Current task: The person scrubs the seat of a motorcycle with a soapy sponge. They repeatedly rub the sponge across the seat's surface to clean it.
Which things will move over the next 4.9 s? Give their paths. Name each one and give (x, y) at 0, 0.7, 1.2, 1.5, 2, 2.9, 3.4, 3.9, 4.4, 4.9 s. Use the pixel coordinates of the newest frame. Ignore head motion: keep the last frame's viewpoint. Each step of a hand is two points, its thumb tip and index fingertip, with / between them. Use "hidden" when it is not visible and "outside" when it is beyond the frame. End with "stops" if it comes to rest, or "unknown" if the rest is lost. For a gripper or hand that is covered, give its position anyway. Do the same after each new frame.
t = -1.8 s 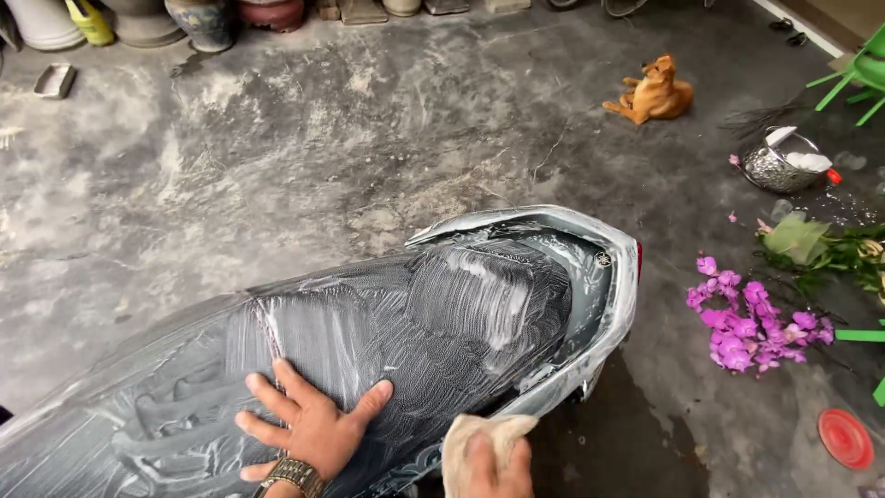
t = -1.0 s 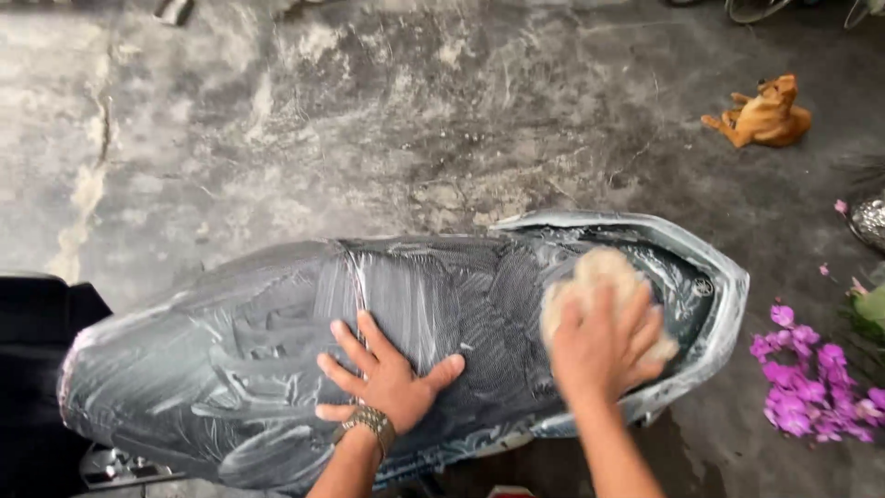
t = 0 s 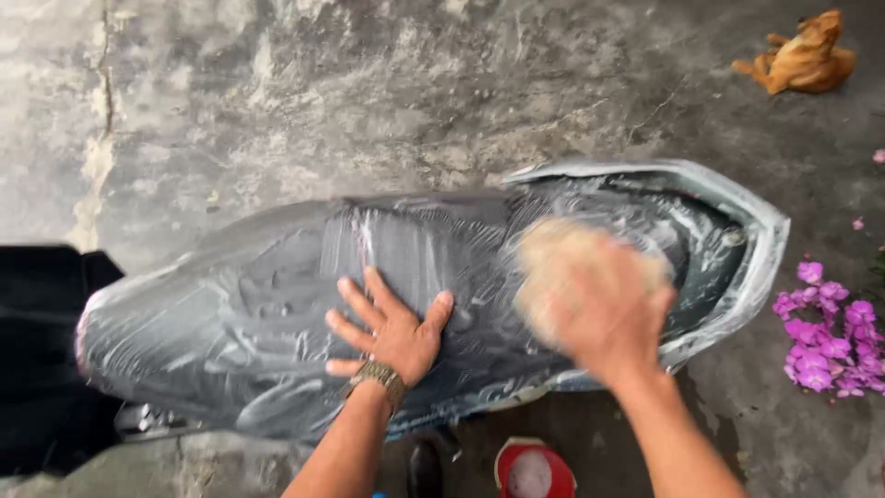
beige soapy sponge cloth: (581, 281) (594, 270) (619, 251) (615, 253) (606, 249) (565, 260) (613, 252) (379, 216) (588, 243) (547, 312)
left hand: (446, 286)/(364, 266) (448, 288)/(369, 266) (447, 294)/(363, 275) (442, 292)/(363, 273) (443, 289)/(362, 270) (449, 288)/(366, 268) (451, 289)/(370, 272) (453, 296)/(372, 275) (436, 282)/(373, 266) (376, 321)/(371, 275)
right hand: (555, 282)/(568, 249) (567, 277)/(586, 248) (562, 269)/(582, 235) (566, 273)/(587, 239) (560, 270)/(583, 230) (545, 247)/(573, 217) (576, 250)/(605, 205) (332, 209)/(368, 190) (547, 226)/(578, 213) (499, 311)/(536, 282)

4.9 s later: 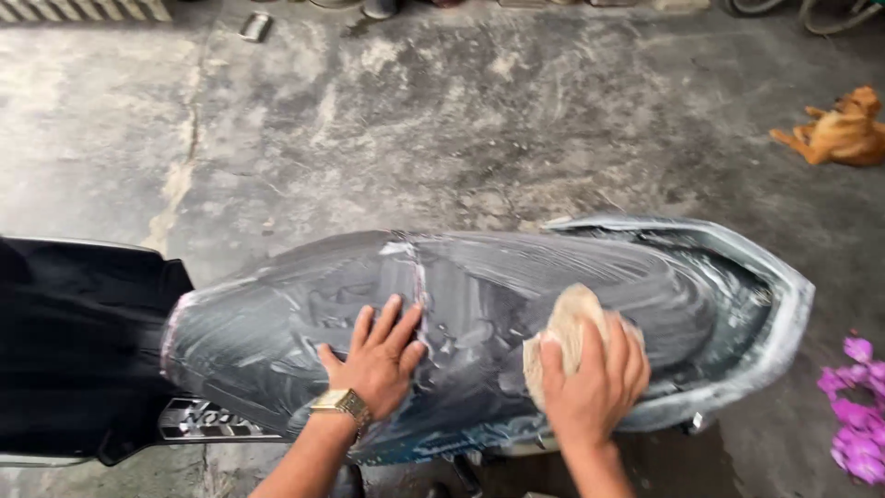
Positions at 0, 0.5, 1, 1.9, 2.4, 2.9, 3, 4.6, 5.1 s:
beige soapy sponge cloth: (581, 350) (569, 369) (572, 323) (406, 311) (268, 312) (334, 260) (340, 254) (196, 338) (185, 372)
left hand: (425, 342)/(422, 303) (414, 310)/(414, 302) (415, 313)/(413, 306) (470, 305)/(441, 274) (325, 280)/(309, 265) (378, 231)/(370, 236) (392, 219)/(386, 227) (200, 286)/(209, 289) (143, 340)/(157, 348)
right hand: (535, 345)/(571, 322) (529, 362)/(551, 333) (526, 305)/(556, 282) (564, 308)/(619, 279) (491, 308)/(578, 280) (495, 313)/(579, 288) (502, 312)/(588, 288) (525, 321)/(565, 270) unknown

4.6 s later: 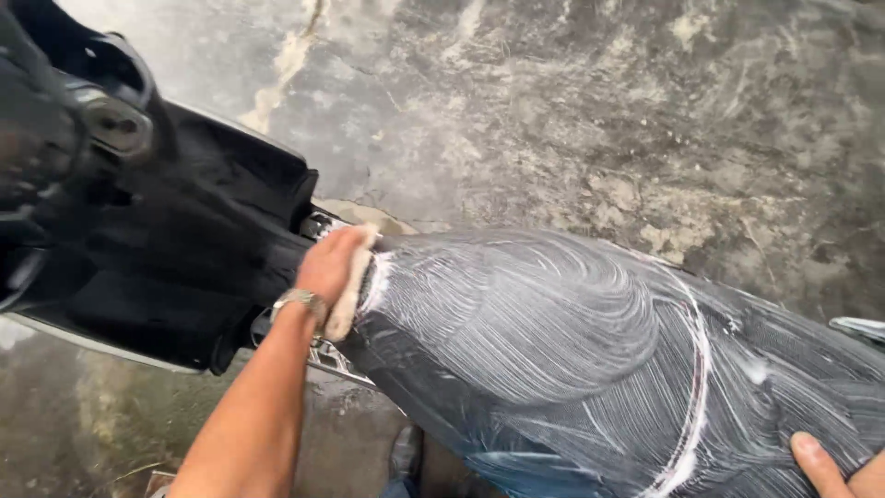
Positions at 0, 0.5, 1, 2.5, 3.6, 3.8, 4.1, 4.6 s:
beige soapy sponge cloth: (351, 284) (335, 320) (510, 468) (691, 405) (412, 243) (566, 237) (778, 347) (534, 316)
left hand: (372, 230)/(368, 227) (307, 277)/(306, 279) (445, 452)/(442, 430) (743, 444)/(732, 362) (473, 216)/(439, 225) (649, 232)/(606, 241) (863, 373)/(801, 336) (593, 311)/(548, 270)

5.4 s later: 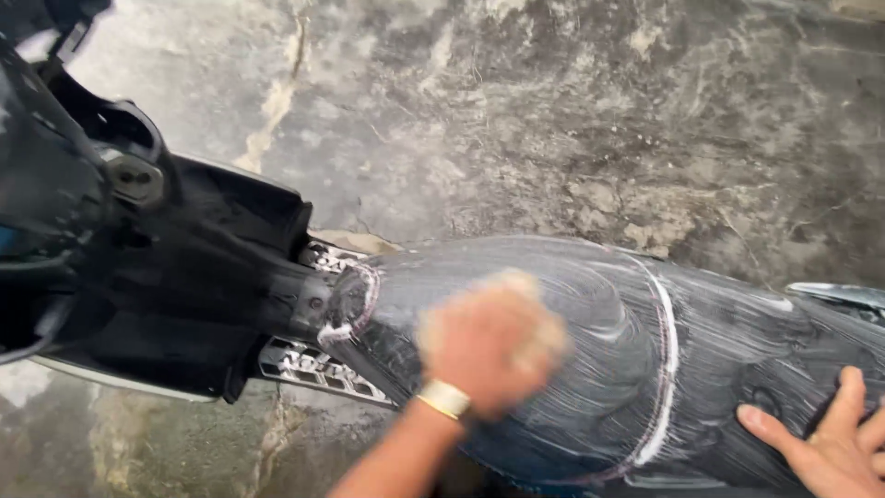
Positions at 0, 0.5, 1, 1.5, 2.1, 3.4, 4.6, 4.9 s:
beige soapy sponge cloth: (494, 332) (554, 307) (327, 327) (463, 447) (493, 315) (413, 264) (718, 336) (805, 405)
left hand: (554, 348)/(533, 309) (589, 296)/(560, 259) (310, 294)/(318, 295) (425, 384)/(435, 377) (544, 324)/(525, 278) (451, 229)/(427, 242) (784, 350)/(754, 308) (853, 357)/(846, 315)
right hand: (747, 422)/(853, 382) (737, 410)/(844, 370) (731, 408)/(832, 370) (747, 417)/(840, 373) (729, 408)/(838, 378) (723, 409)/(841, 370) (712, 426)/(848, 379) (744, 458)/(881, 364)

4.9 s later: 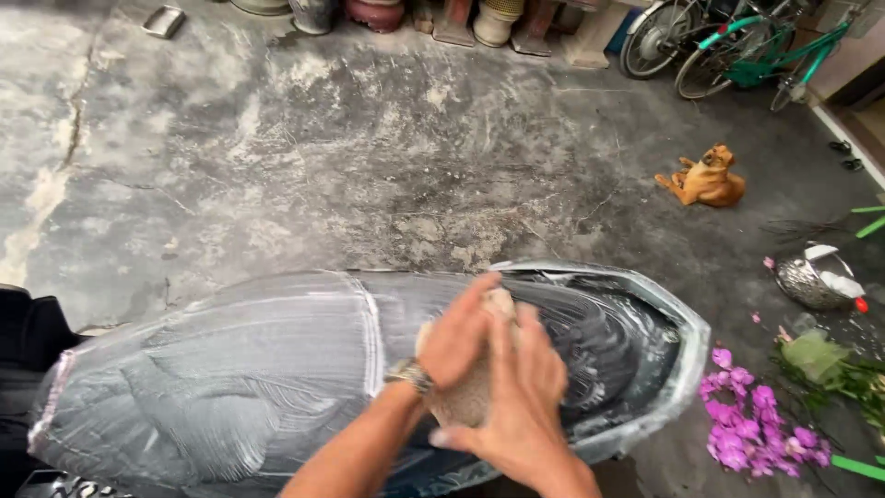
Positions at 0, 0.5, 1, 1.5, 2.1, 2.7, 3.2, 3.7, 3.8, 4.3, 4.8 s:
beige soapy sponge cloth: (470, 362) (563, 342) (571, 363) (594, 348) (590, 347) (576, 366) (541, 395) (476, 417) (423, 428) (523, 391) (525, 353)
left hand: (486, 314)/(492, 284) (310, 395)/(247, 366) (347, 388)/(244, 364) (345, 393)/(243, 368) (342, 392)/(243, 367) (349, 386)/(248, 364) (350, 387)/(254, 363) stops
right hand: (434, 424)/(506, 314) (534, 336)/(547, 306) (526, 368)/(540, 334) (558, 351)/(569, 315) (564, 338)/(580, 307) (558, 361)/(566, 325) (489, 406)/(502, 370) (433, 484)/(410, 448) (403, 479)/(381, 456) (488, 431)/(496, 388) (491, 349)/(500, 309)

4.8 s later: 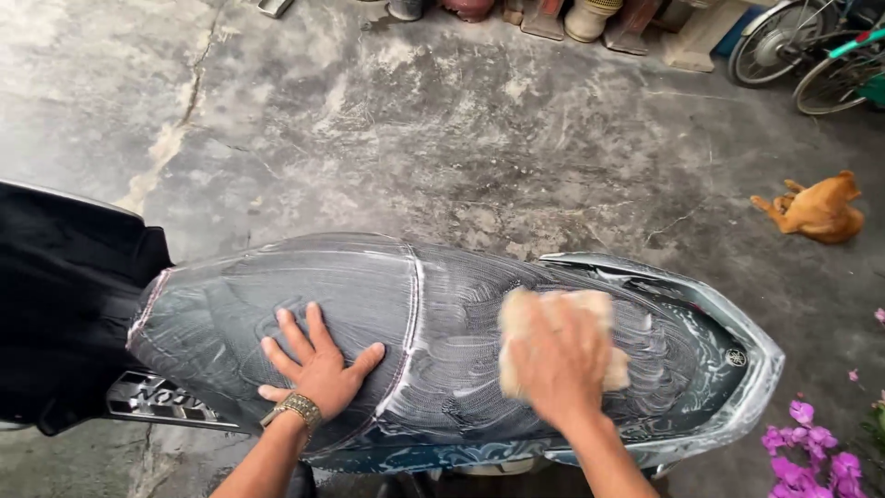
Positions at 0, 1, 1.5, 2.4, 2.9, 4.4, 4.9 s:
beige soapy sponge cloth: (560, 344) (451, 365) (398, 329) (435, 284) (417, 347) (342, 446) (176, 388)
left hand: (380, 344)/(305, 306) (438, 380)/(413, 319) (470, 338)/(451, 297) (482, 281)/(475, 266) (463, 365)/(452, 329) (302, 438)/(284, 459) (152, 371)/(149, 374)
right hand: (525, 333)/(540, 296) (476, 345)/(475, 305) (535, 343)/(547, 307) (531, 345)/(561, 305) (536, 338)/(561, 306) (550, 345)/(568, 312) (544, 343)/(559, 311)

